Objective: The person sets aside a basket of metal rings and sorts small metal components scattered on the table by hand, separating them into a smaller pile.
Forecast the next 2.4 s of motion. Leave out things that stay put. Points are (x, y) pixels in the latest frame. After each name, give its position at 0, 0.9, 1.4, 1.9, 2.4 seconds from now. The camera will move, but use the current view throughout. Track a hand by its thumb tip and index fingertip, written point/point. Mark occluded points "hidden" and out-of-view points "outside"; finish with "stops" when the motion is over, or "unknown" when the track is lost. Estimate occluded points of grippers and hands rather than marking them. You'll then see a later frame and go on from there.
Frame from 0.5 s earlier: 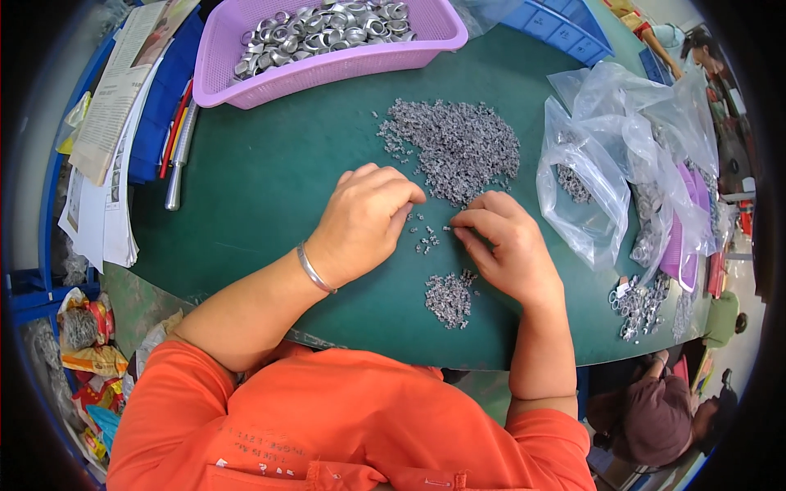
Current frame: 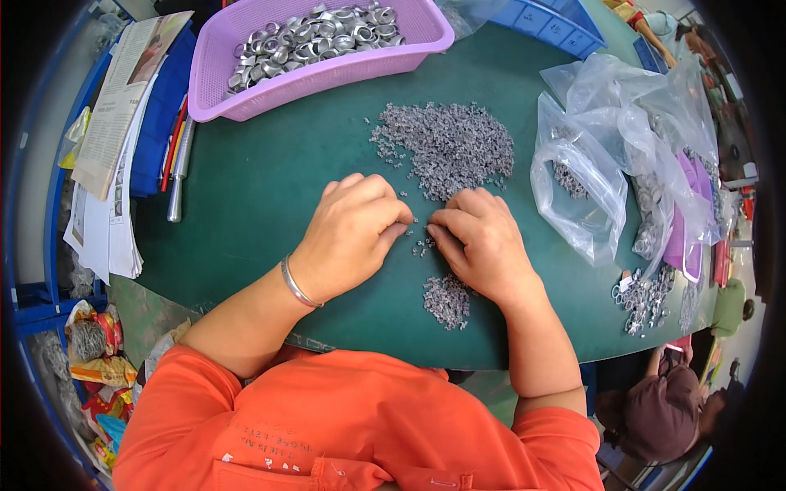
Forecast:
small grey component: (429, 226) (429, 243) hidden hidden hidden
tiny metal component: (409, 230) (427, 245) hidden hidden hidden
left hand: (396, 222)/(401, 218) (414, 244)/(419, 241) (414, 250)/(417, 246) (415, 250)/(418, 246) (409, 244)/(411, 241)
right hand: (437, 228)/(441, 225) (440, 246)/(439, 240) (448, 248)/(449, 242) (439, 250)/(439, 244) (456, 255)/(456, 248)

